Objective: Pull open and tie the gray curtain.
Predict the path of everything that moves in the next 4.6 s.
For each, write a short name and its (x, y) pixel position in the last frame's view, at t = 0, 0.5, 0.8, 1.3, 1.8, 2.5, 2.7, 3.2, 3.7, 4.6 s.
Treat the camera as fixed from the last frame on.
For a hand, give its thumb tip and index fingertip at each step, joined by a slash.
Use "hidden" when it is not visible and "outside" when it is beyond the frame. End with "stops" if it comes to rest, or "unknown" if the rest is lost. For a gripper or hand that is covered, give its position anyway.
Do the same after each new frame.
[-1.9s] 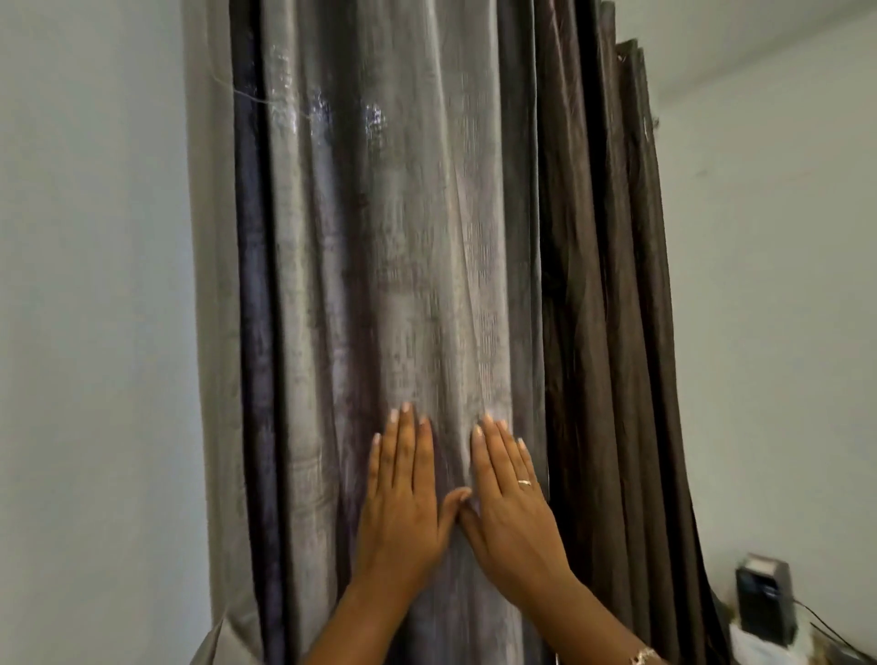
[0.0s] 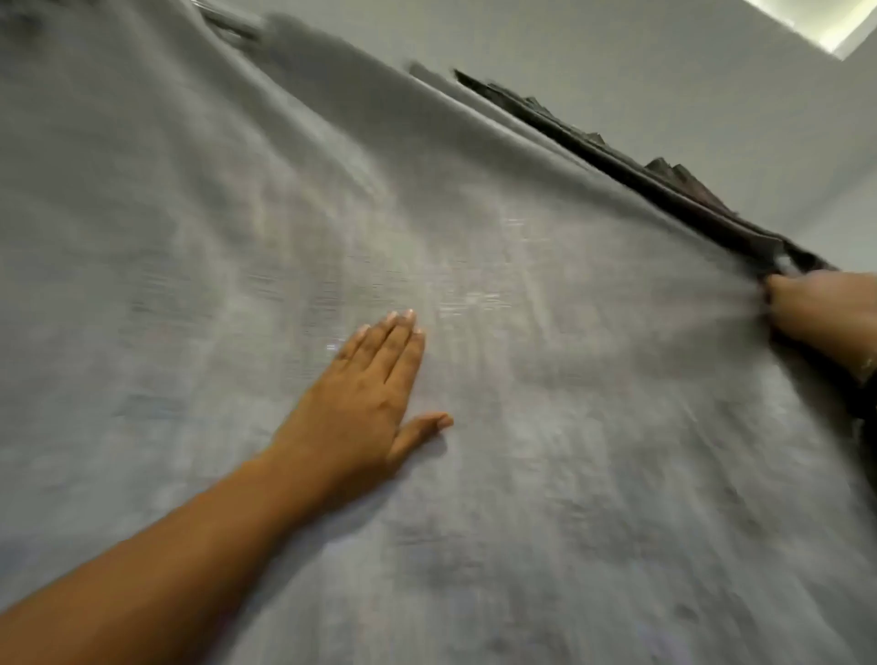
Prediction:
gray textured curtain: hidden hidden hidden (89, 338) outside outside outside outside outside outside

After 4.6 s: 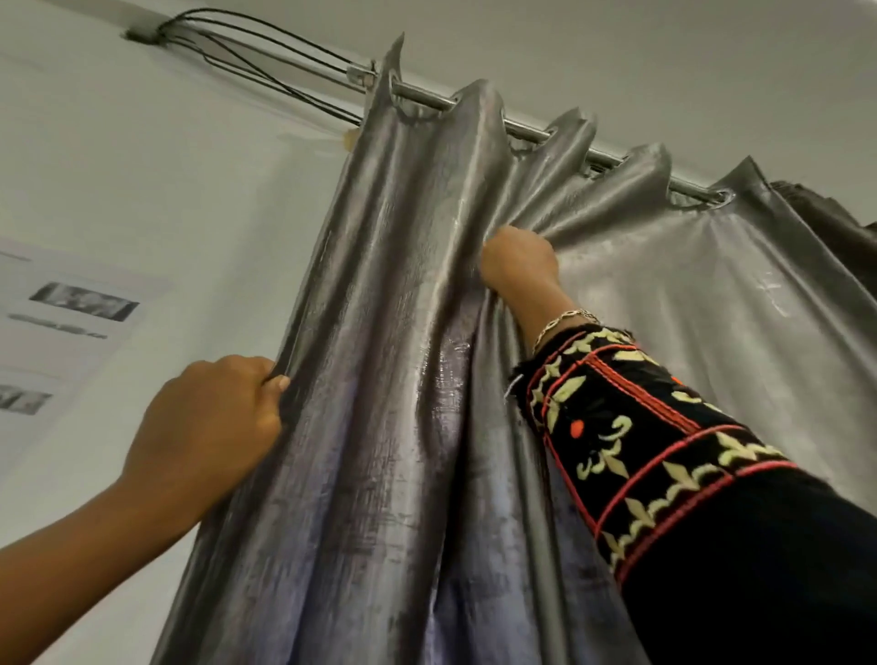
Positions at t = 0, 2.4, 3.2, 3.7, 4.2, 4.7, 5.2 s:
gray textured curtain: (452, 384) (521, 412) (425, 378) (418, 380) (482, 450) (551, 591) outside
left hand: (281, 374)/(261, 414) (265, 383)/(240, 417) (247, 360)/(236, 380) (247, 377)/(225, 412) (291, 514)/(251, 551) (423, 624)/(343, 521) unknown
right hand: (500, 249)/(500, 247) (767, 341)/(810, 331) (596, 252)/(591, 255) (589, 278)/(590, 279) (668, 330)/(685, 333) (710, 499)/(712, 495) outside

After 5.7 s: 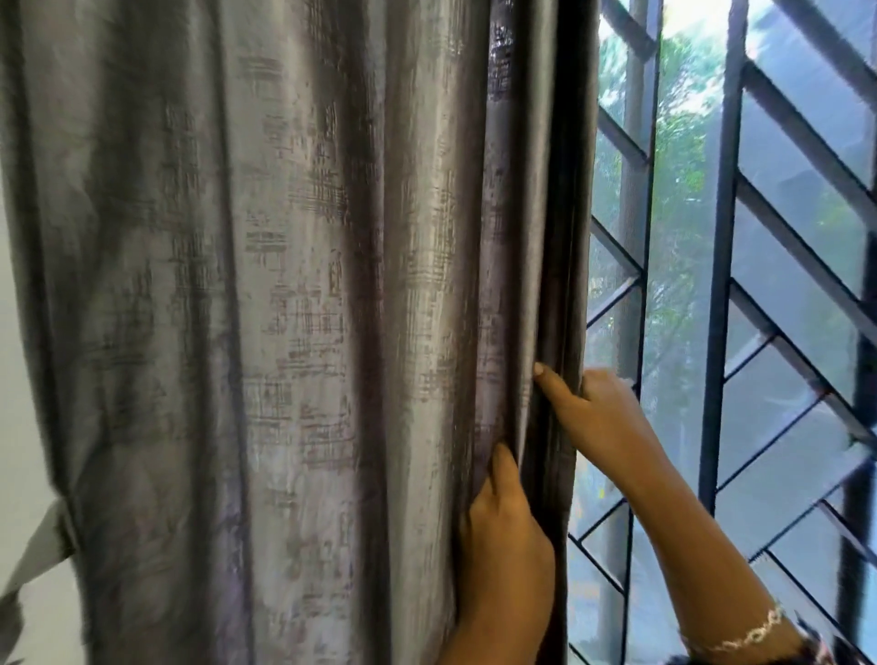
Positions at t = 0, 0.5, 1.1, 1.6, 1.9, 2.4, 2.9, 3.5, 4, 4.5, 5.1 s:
gray textured curtain: (315, 329) (289, 366) (306, 367) (288, 369) (290, 372) (305, 367) (236, 360) (253, 396) (233, 401) (273, 389) (290, 378)
gray fabric tieback: (34, 555) (34, 555) (34, 555) (34, 555) (34, 555) (34, 555) (34, 555) (34, 555) (34, 555) (154, 565) (180, 589)
left hand: (509, 488)/(487, 419) (492, 511)/(487, 439) (438, 530)/(399, 459) (458, 529)/(438, 470) (464, 553)/(417, 475) (249, 506)/(208, 473) (305, 530)/(303, 474) (54, 618)/(49, 610) (77, 535)/(77, 515) (158, 539)/(175, 512) (200, 579)/(227, 554)
right hand: (527, 357)/(555, 416) (480, 395)/(502, 451) (485, 402)/(498, 460) (420, 429)/(462, 492) (441, 442)/(453, 487) (424, 447)/(432, 502) (302, 458)/(324, 498) (311, 459)/(341, 497) (302, 467)/(307, 521) (236, 527)/(263, 549) (206, 598)/(221, 599)

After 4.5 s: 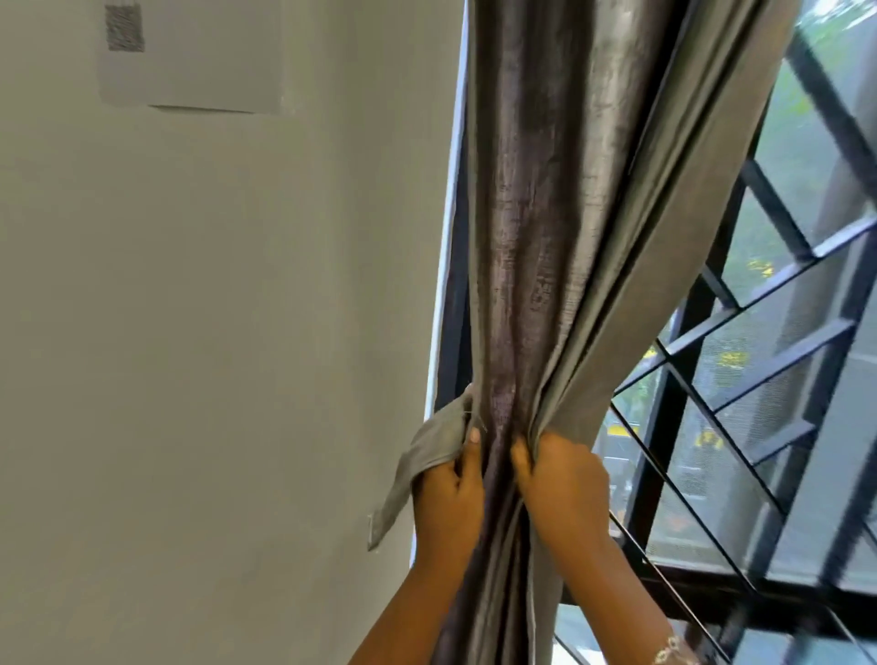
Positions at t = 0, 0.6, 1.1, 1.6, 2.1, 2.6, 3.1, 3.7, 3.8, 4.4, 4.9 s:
gray textured curtain: (555, 302) (594, 291) (611, 287) (571, 304) (575, 320) (557, 336) (556, 338) (585, 342) (585, 343) (607, 343) (607, 339)
gray fabric tieback: (428, 450) (480, 470) (491, 473) (476, 457) (512, 454) (500, 431) (591, 429) (607, 458) (611, 444) (623, 457) (628, 460)
left hand: (472, 427)/(479, 406) (579, 461)/(542, 445) (585, 456)/(529, 413) (545, 436)/(531, 410) (611, 435)/(562, 408) (581, 432)/(554, 405) (559, 432)/(546, 406) (587, 463)/(597, 407) (590, 466)/(600, 410) (650, 462)/(621, 403) (623, 433)/(605, 431)
right hand: (516, 423)/(530, 444) (515, 478)/(510, 481) (603, 440)/(620, 408) (559, 429)/(544, 411) (541, 500)/(549, 453) (586, 450)/(553, 411) (630, 447)/(618, 429) (691, 462)/(642, 415) (647, 484)/(631, 404) (632, 485)/(623, 413) (641, 491)/(658, 452)

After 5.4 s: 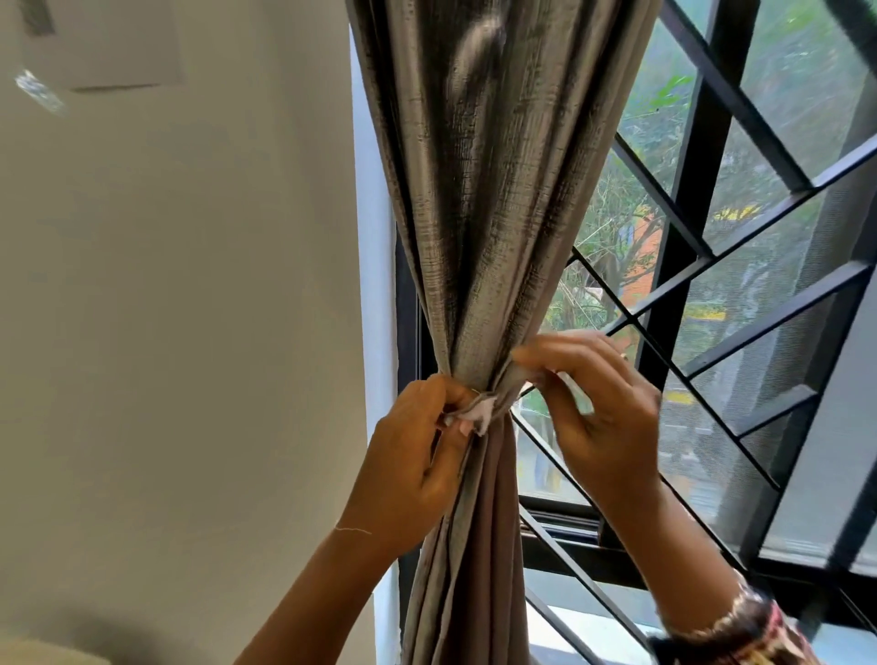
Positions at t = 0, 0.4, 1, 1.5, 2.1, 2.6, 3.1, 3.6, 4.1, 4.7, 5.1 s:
gray textured curtain: (491, 295) (491, 295) (491, 295) (491, 295) (491, 295) (491, 295) (507, 212) outside outside outside outside
gray fabric tieback: (486, 404) (466, 402) (474, 407) (477, 412) (476, 413) (480, 407) (248, 386) stops
left hand: (469, 411)/(477, 409) (454, 414)/(461, 407) (459, 404)/(469, 397) (456, 381)/(468, 391) (448, 394)/(459, 394) (438, 401)/(431, 387) (489, 255)/(443, 207) outside outside outside outside
right hand: (536, 361)/(520, 356) (491, 378)/(474, 357) (495, 405)/(493, 411) (520, 458)/(508, 454) (496, 431)/(506, 418) (532, 450)/(543, 437) (534, 301)/(566, 238) outside outside outside outside

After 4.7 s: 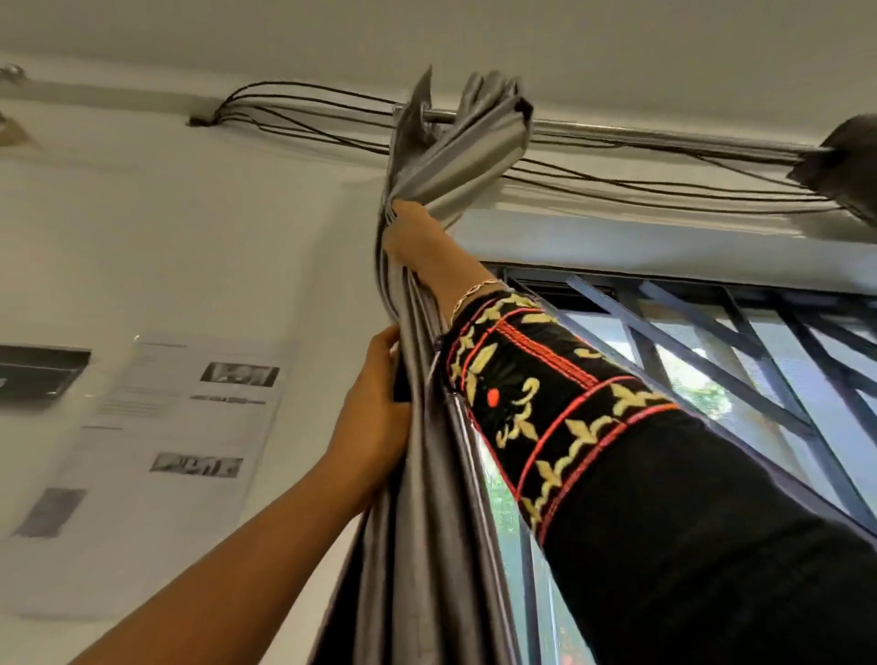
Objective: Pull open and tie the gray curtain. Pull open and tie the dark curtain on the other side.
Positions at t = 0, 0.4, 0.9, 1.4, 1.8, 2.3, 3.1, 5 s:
gray textured curtain: (432, 398) (449, 415) (450, 502) (622, 228) stops
left hand: (450, 395)/(414, 328) (395, 474)/(382, 378) (386, 630)/(373, 500) unknown
right hand: (395, 228)/(391, 220) (441, 295)/(449, 245) (513, 407)/(526, 371) outside unknown

